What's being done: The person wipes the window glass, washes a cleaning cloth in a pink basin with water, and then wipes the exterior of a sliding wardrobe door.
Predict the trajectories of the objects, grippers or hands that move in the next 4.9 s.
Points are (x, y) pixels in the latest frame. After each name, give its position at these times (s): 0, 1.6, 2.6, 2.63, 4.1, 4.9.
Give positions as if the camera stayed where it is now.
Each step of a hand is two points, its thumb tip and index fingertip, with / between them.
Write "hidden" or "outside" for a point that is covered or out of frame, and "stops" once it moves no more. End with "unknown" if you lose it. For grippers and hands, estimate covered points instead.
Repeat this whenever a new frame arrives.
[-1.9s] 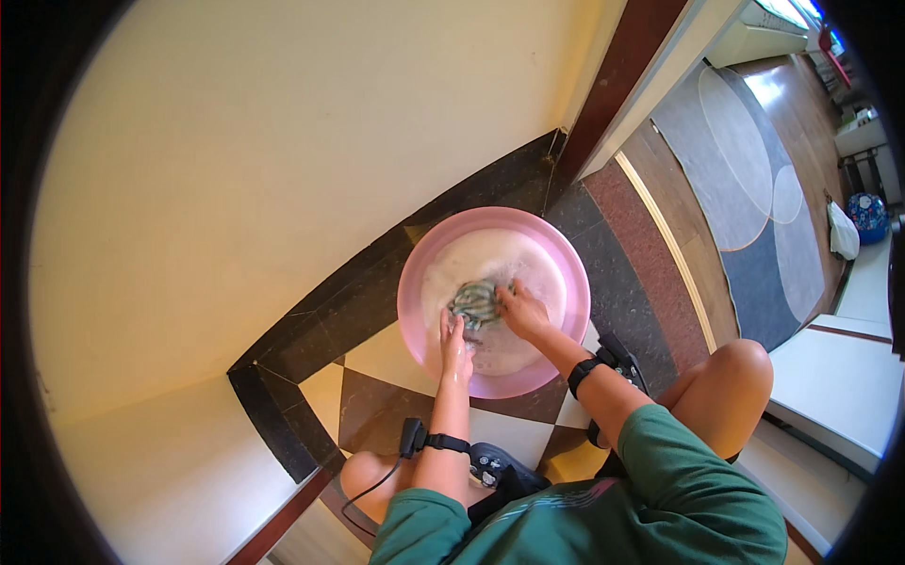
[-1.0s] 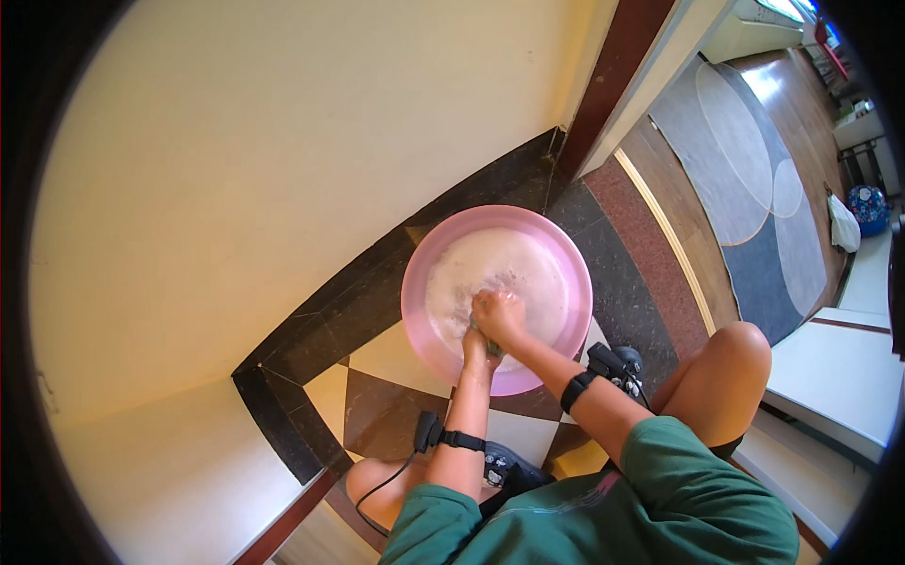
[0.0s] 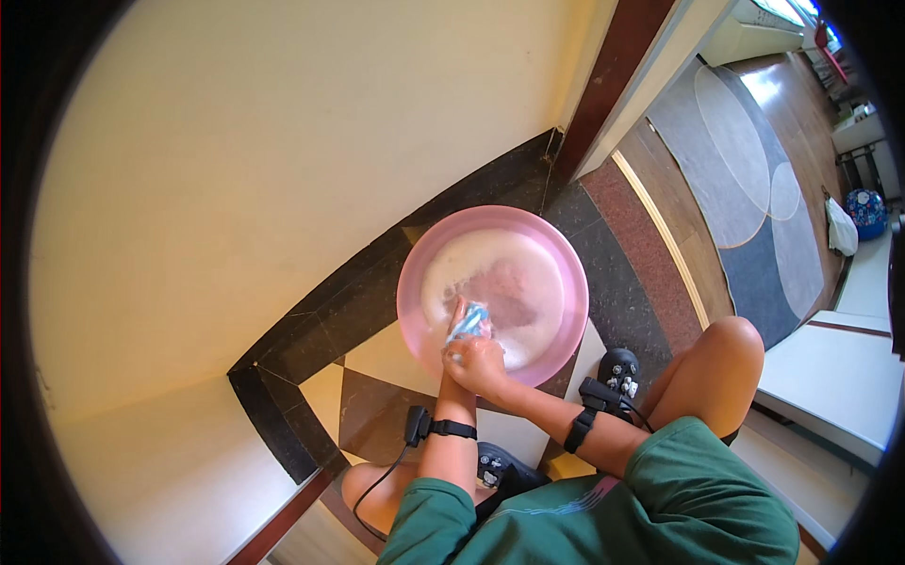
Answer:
teal and white striped cloth: (470, 323) (503, 335) (478, 319) (496, 317) (475, 327) (476, 331)
left hand: (454, 322)/(476, 319) (493, 309)/(512, 310) (475, 332)/(470, 314) (479, 333)/(476, 313) (459, 332)/(456, 331) (472, 316)/(485, 306)
right hand: (449, 357)/(454, 353) (499, 304)/(507, 310) (471, 297)/(469, 310) (476, 294)/(473, 306) (479, 338)/(484, 325) (463, 352)/(477, 355)

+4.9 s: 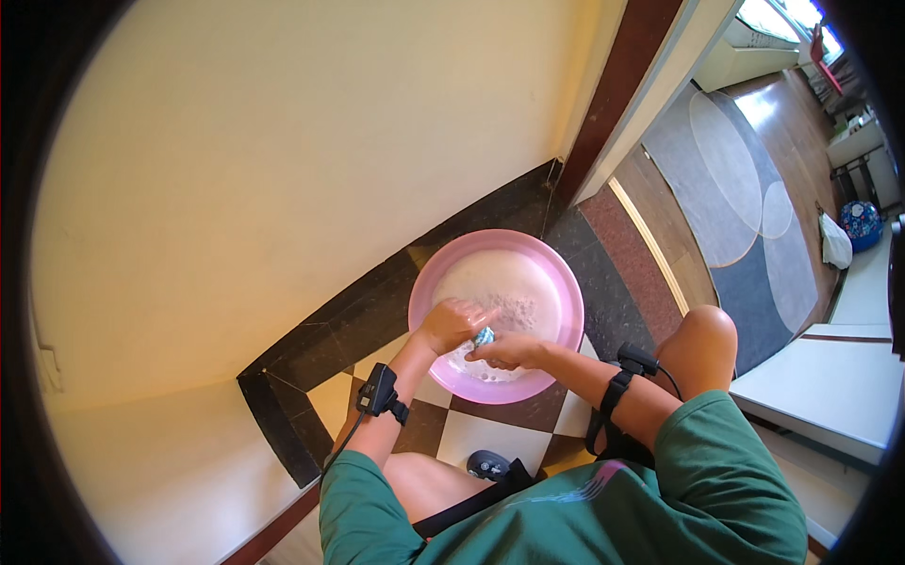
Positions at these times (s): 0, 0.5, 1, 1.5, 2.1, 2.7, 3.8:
teal and white striped cloth: (484, 339) (481, 337) (484, 345) (488, 344) (485, 346) (483, 334) (523, 476)
left hand: (481, 326)/(492, 317) (464, 347)/(469, 343) (483, 352)/(489, 331) (479, 341)/(491, 323) (482, 351)/(479, 351) (477, 349)/(462, 323) (434, 518)/(420, 508)
right hand: (471, 358)/(484, 362) (486, 343)/(496, 343) (471, 373)/(488, 368) (487, 358)/(493, 356) (493, 349)/(495, 349) (500, 350)/(501, 336) (655, 352)/(624, 366)

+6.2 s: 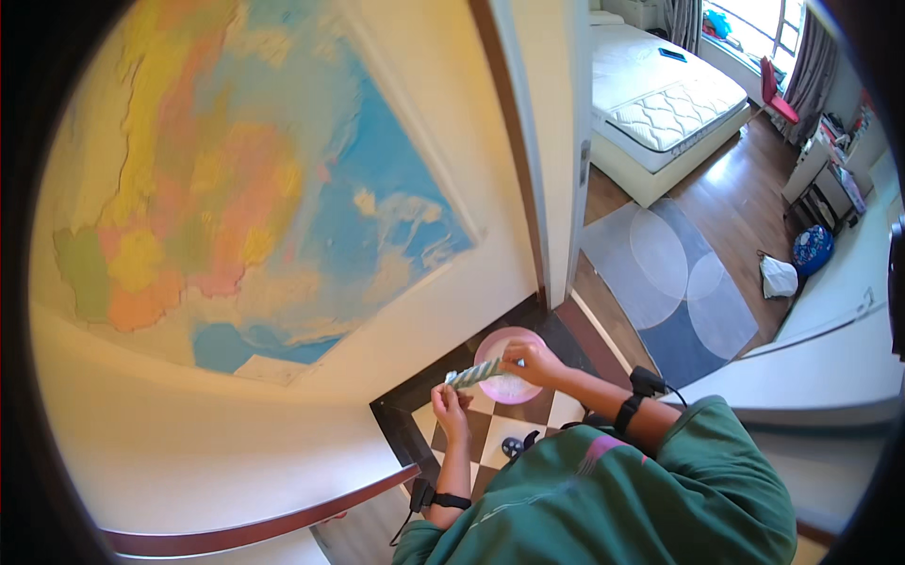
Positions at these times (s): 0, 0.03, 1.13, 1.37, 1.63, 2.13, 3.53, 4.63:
teal and white striped cloth: (475, 374) (486, 367) (697, 232) (693, 227) (709, 188) (720, 159) (577, 49) (518, 40)
left hand: (453, 388)/(454, 386) (460, 378)/(462, 375) (681, 247)/(687, 251) (690, 238)/(693, 241) (716, 210)/(715, 211) (725, 156)/(724, 156) (611, 131)/(605, 138) (592, 135)/(587, 142)
right hand: (500, 370)/(504, 366) (508, 366)/(510, 362) (702, 220)/(695, 216) (711, 190)/(710, 175) (715, 165)/(717, 155) (739, 186)/(727, 184) (560, 36)/(554, 49) (506, 37)/(503, 44)

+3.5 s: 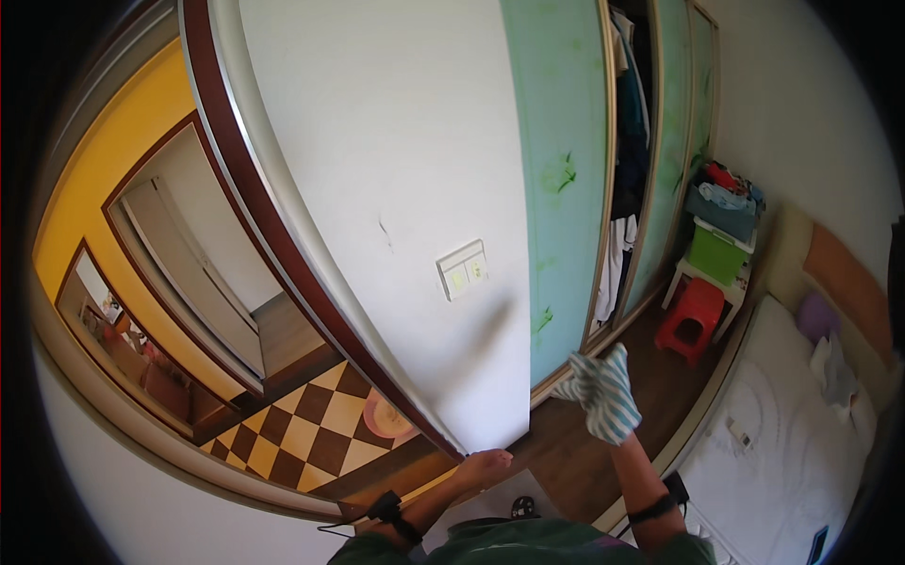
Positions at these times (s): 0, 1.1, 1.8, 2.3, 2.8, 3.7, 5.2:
teal and white striped cloth: (602, 393) (534, 290) (483, 327) (470, 308) (529, 334) (492, 278) (503, 275)
left hand: (508, 466)/(510, 461) (497, 440)/(498, 437) (480, 456)/(483, 454) (477, 450)/(481, 449) (484, 370)/(484, 343) (492, 323)/(496, 299) (491, 335)/(491, 314)
right hand: (614, 356)/(582, 354) (519, 272)/(503, 275) (496, 302)/(481, 293) (486, 296)/(477, 288) (511, 324)/(512, 315) (491, 282)/(485, 268) (487, 280)/(496, 262)

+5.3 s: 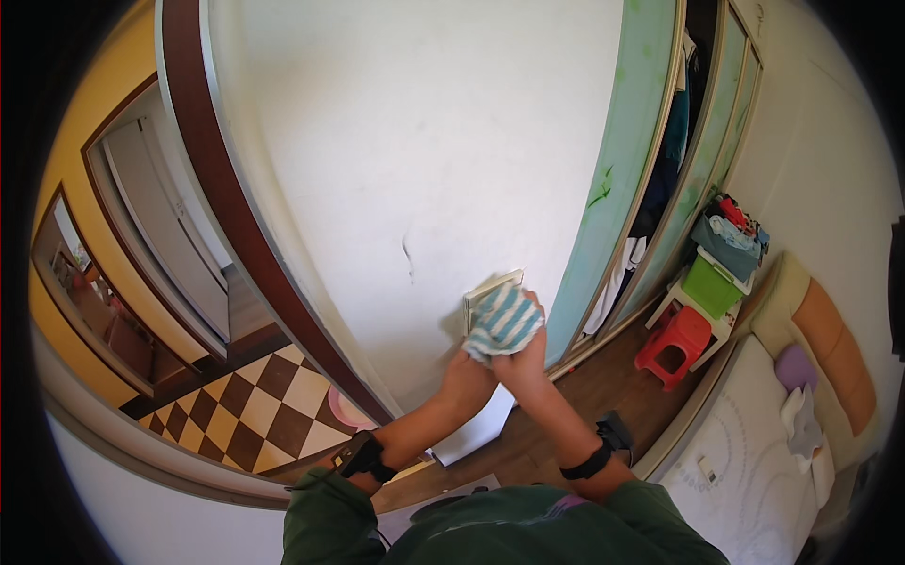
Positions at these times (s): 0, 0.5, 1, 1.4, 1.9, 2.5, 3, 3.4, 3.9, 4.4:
teal and white striped cloth: (502, 319) (540, 311) (515, 291) (534, 297) (651, 320) (568, 288) (591, 164) outside (637, 48) outside
left hand: (504, 369)/(503, 344) (500, 363)/(506, 340) (495, 371)/(495, 349) (493, 374)/(490, 341) (591, 359)/(597, 341) (573, 279)/(568, 253) (606, 181)/(593, 149) outside (631, 49)/(646, 25) outside
right hand: (495, 327)/(509, 301) (508, 322)/(524, 299) (499, 301)/(512, 289) (527, 295)/(537, 275) (641, 305)/(636, 285) (649, 273)/(646, 268) (653, 195)/(653, 179) (627, 176)/(621, 158) (621, 181)/(622, 160) (616, 186)/(622, 166)

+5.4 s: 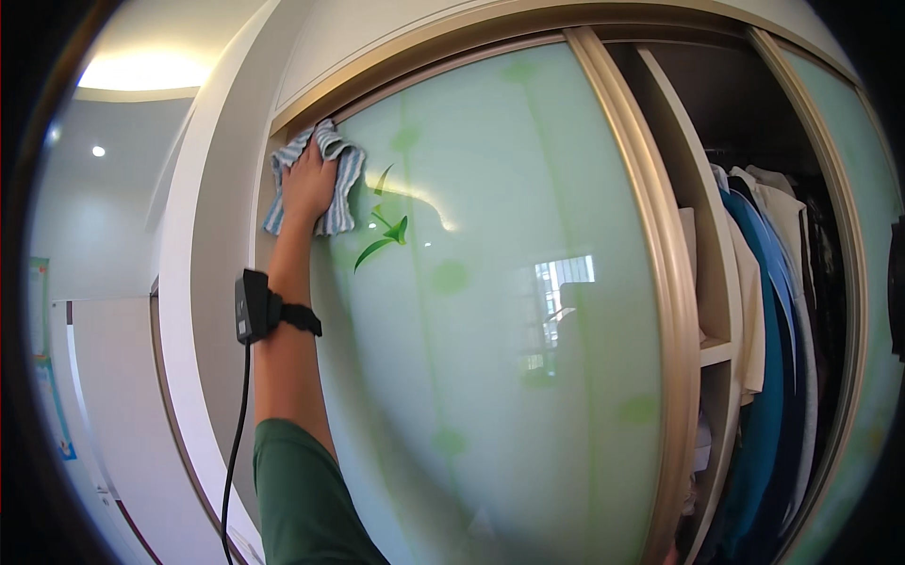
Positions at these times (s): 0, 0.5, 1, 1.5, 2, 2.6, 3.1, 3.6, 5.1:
teal and white striped cloth: (315, 178) (312, 347) (362, 447) (553, 553) (633, 467) (401, 501) (351, 457) outside outside
left hand: (331, 157)/(309, 135) (321, 328)/(286, 285) (376, 444)/(355, 418) outside/(586, 533) (676, 476)/(639, 421) (421, 499)/(373, 476) (383, 456)/(362, 424) outside outside
right hand: outside/(669, 543) outside/(658, 543) outside/(660, 539) outside/(658, 536) (682, 557)/(662, 535) (689, 563)/(660, 540) (694, 559)/(680, 539) (690, 558)/(678, 541) (663, 556)/(634, 549)

